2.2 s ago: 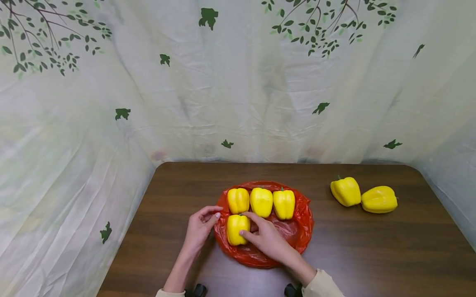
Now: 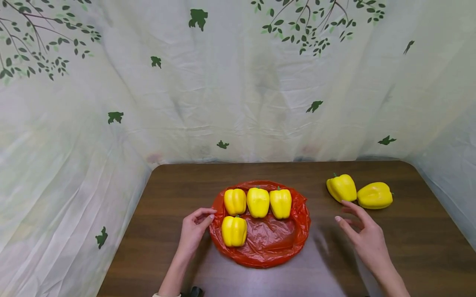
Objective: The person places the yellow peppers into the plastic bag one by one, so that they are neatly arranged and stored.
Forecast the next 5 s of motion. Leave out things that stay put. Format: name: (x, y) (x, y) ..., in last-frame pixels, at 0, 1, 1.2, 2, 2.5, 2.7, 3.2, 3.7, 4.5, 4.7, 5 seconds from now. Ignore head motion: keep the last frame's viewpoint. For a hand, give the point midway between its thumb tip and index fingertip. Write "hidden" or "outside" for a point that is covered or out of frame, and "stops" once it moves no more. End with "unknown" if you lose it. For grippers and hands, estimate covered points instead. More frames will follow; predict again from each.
yellow bell pepper: (375, 196) (375, 196) (375, 196) (375, 194) (375, 196) (378, 194) (360, 195) (331, 201) (294, 217) (285, 223) (278, 225)
right hand: (331, 209) (376, 190) (379, 190) (377, 191) (377, 192) (379, 192) (359, 192) (329, 199) (291, 211) (282, 217) (273, 220)

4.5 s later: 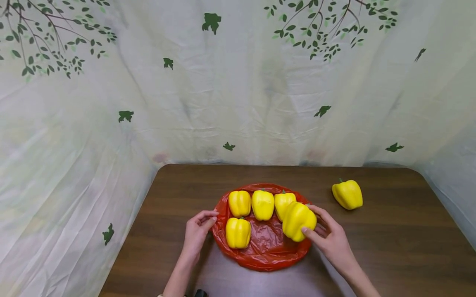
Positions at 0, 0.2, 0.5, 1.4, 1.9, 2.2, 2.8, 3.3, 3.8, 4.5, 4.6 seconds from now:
yellow bell pepper: (299, 221) (290, 226) (283, 228) (265, 239) stops
right hand: (296, 215) (287, 220) (278, 223) (258, 232) (258, 230) (259, 229) (268, 228) (290, 221) (318, 209) (346, 187) (348, 185)

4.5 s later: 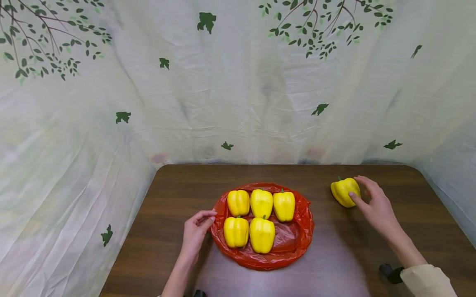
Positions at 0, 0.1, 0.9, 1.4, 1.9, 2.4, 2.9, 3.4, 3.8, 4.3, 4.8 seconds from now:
yellow bell pepper: (346, 192) (346, 192) (345, 192) (343, 194) (345, 197) (341, 202) (330, 202) (316, 211) (301, 219) (289, 228) (288, 237)
right hand: (344, 185) (346, 183) (342, 182) (337, 186) (340, 190) (336, 194) (325, 196) (314, 202) (297, 211) (284, 223) (282, 233)

